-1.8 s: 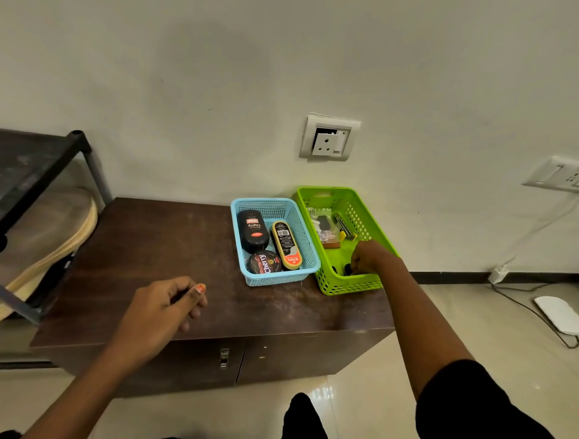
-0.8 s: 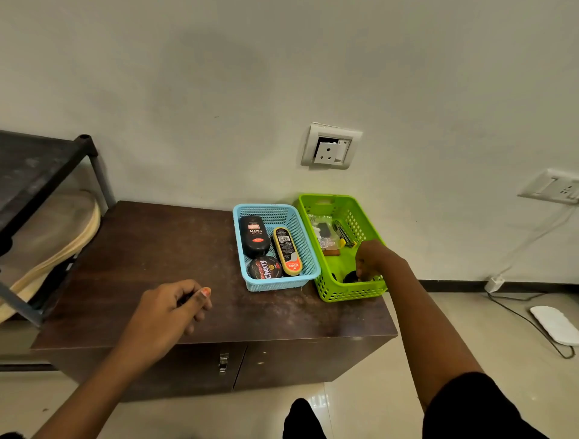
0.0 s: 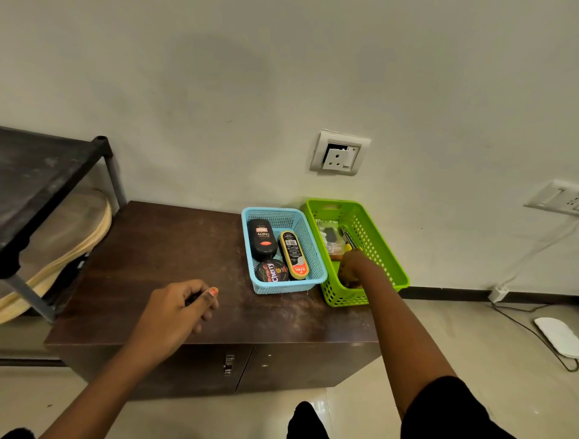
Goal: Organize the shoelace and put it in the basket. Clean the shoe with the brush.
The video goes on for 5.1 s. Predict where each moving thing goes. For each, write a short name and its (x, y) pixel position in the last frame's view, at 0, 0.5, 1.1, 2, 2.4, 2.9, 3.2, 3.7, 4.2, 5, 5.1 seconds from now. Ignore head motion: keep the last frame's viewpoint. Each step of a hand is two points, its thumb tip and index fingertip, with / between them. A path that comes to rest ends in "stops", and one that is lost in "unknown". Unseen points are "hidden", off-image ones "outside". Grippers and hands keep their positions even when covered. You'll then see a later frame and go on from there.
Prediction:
coiled black shoelace: (345, 281) (345, 283) (345, 283) (348, 284) (364, 282) stops
beige slip-on shoe with yellow sole: (59, 249) (59, 249) (59, 249) (59, 249) (59, 249) (59, 249) (59, 249) outside outside outside outside
left hand: (214, 288)/(216, 309) (215, 288)/(217, 308) (215, 287)/(217, 308) (215, 288)/(216, 310) (210, 287)/(210, 308) (75, 323)/(84, 354) outside outside outside outside outside
right hand: (345, 283)/(347, 282) (344, 276)/(344, 269) (341, 273)/(342, 272) (345, 277)/(347, 279) (352, 259)/(350, 251) (201, 308)/(197, 301) (85, 352)/(63, 357) outside outside outside outside

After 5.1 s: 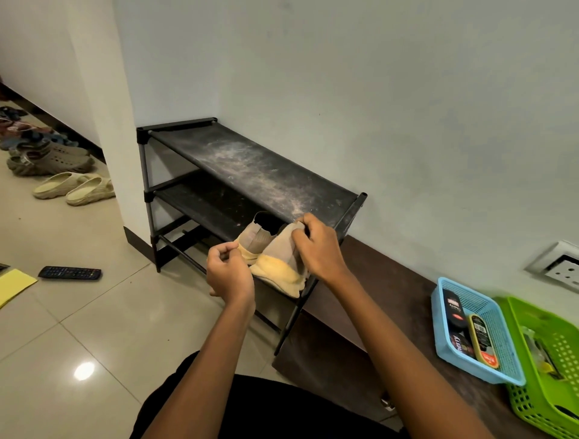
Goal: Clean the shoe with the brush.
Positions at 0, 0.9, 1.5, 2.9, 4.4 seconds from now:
beige slip-on shoe with yellow sole: (284, 258) (406, 274) (381, 303) (383, 314) (375, 307)
yellow and black shoe brush: (483, 341) (483, 341) (483, 341) (481, 340) (405, 350)
left hand: (234, 251)/(237, 243) (339, 267)/(349, 262) (375, 305)/(383, 319) (386, 357)/(399, 347) (383, 333)/(347, 297)
right hand: (297, 228)/(292, 230) (401, 238)/(414, 237) (366, 338)/(367, 317) (497, 346)/(499, 345) (409, 335)/(408, 349)

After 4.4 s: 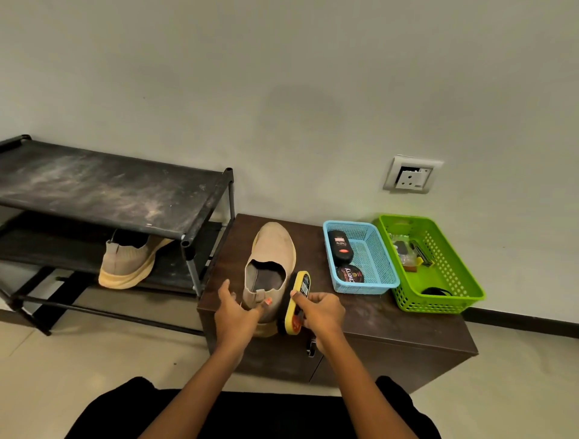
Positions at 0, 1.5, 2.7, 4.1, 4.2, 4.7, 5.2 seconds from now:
beige slip-on shoe with yellow sole: (270, 273) (259, 263) (249, 269) stops
yellow and black shoe brush: (297, 302) (268, 279) (281, 290) (302, 284) (297, 285) (288, 276) (283, 275)
left hand: (267, 299)/(230, 279) (238, 297)/(243, 295) (248, 315)/(251, 312) (259, 306)/(261, 304) (258, 306)/(259, 306) (255, 307)/(259, 305) (248, 302)/(250, 301)
right hand: (292, 289)/(296, 301) (261, 283)/(273, 255) (270, 298)/(286, 267) (290, 287)/(314, 262) (283, 290)/(306, 262) (282, 284)/(288, 261) (277, 284)/(283, 262)

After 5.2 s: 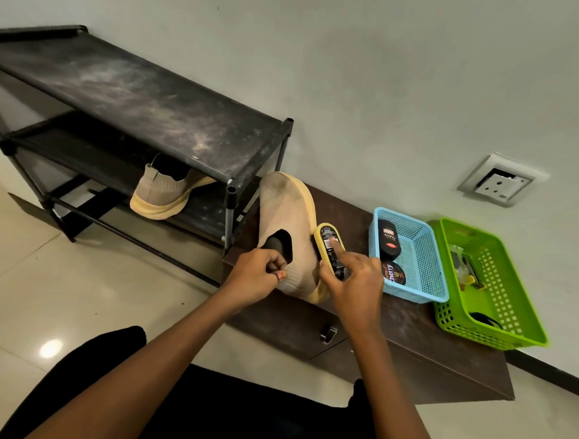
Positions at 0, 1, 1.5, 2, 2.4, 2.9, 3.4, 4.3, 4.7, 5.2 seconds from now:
beige slip-on shoe with yellow sole: (289, 235) (282, 245) (286, 247) (292, 247) (307, 260) (303, 261) (299, 262) (302, 254) (302, 264) (299, 269)
yellow and black shoe brush: (333, 256) (313, 267) (308, 272) (312, 277) (301, 266) (298, 270) (310, 260) (272, 278) (301, 262) (340, 273)
left hand: (282, 273)/(286, 273) (284, 276)/(292, 244) (279, 276)/(291, 243) (284, 272)/(285, 274) (277, 266)/(278, 268) (273, 260)/(270, 258) (263, 256)/(264, 261) (258, 259)/(263, 261) (266, 258)/(267, 261) (252, 269)/(261, 266)
right hand: (319, 263)/(332, 241) (302, 268)/(316, 243) (297, 273)/(312, 247) (306, 270)/(327, 250) (292, 274)/(308, 241) (289, 274)/(302, 247) (299, 265)/(309, 243) (262, 292)/(270, 257) (289, 275)/(295, 248) (323, 276)/(338, 254)

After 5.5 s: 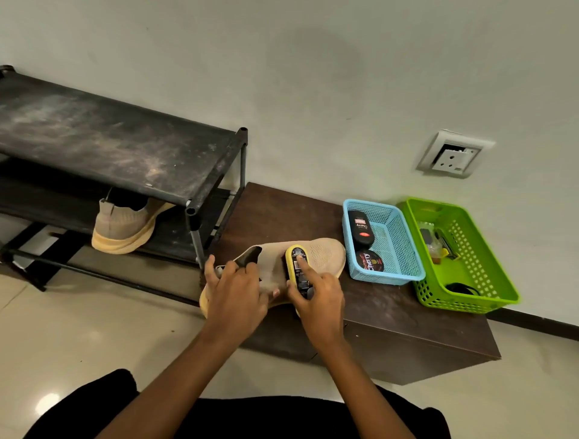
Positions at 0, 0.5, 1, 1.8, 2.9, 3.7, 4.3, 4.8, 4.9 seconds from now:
beige slip-on shoe with yellow sole: (274, 272) (274, 272) (275, 271) (275, 275) (262, 278) (257, 273) stops
yellow and black shoe brush: (299, 275) (314, 274) (310, 277) (329, 276) (320, 269) (275, 275) (311, 264) (315, 265) (281, 268)
left hand: (268, 294)/(256, 282) (262, 278)/(270, 260) (278, 270)/(266, 244) (276, 277)/(277, 244) (260, 282)/(262, 245) (254, 274)/(253, 237) (257, 276)/(248, 243) (260, 285)/(257, 240) (257, 283)/(257, 239)
right hand: (286, 281)/(297, 256) (302, 275)/(315, 248) (300, 274)/(313, 251) (316, 278)/(332, 256) (308, 273)/(317, 246) (265, 289)/(271, 258) (301, 266)/(311, 241) (304, 262)/(319, 237) (271, 275)/(281, 248)

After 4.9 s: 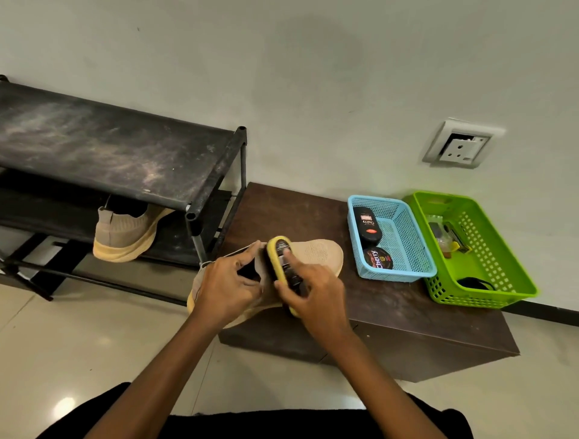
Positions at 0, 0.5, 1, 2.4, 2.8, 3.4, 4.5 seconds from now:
beige slip-on shoe with yellow sole: (265, 276) (266, 280) (266, 281) (258, 292) (256, 295) (254, 299) (265, 270)
yellow and black shoe brush: (287, 271) (299, 271) (284, 280) (315, 270) (325, 265) (321, 273) (317, 262)
left hand: (263, 287)/(260, 242) (259, 292)/(258, 243) (264, 275)/(259, 252) (250, 294)/(253, 262) (251, 294)/(250, 258) (254, 271)/(253, 259) (270, 276)/(243, 233)
right hand: (277, 279)/(286, 250) (291, 275)/(298, 250) (274, 287)/(281, 257) (305, 273)/(311, 249) (312, 268)/(322, 244) (308, 273)/(321, 250) (312, 263)/(324, 243)

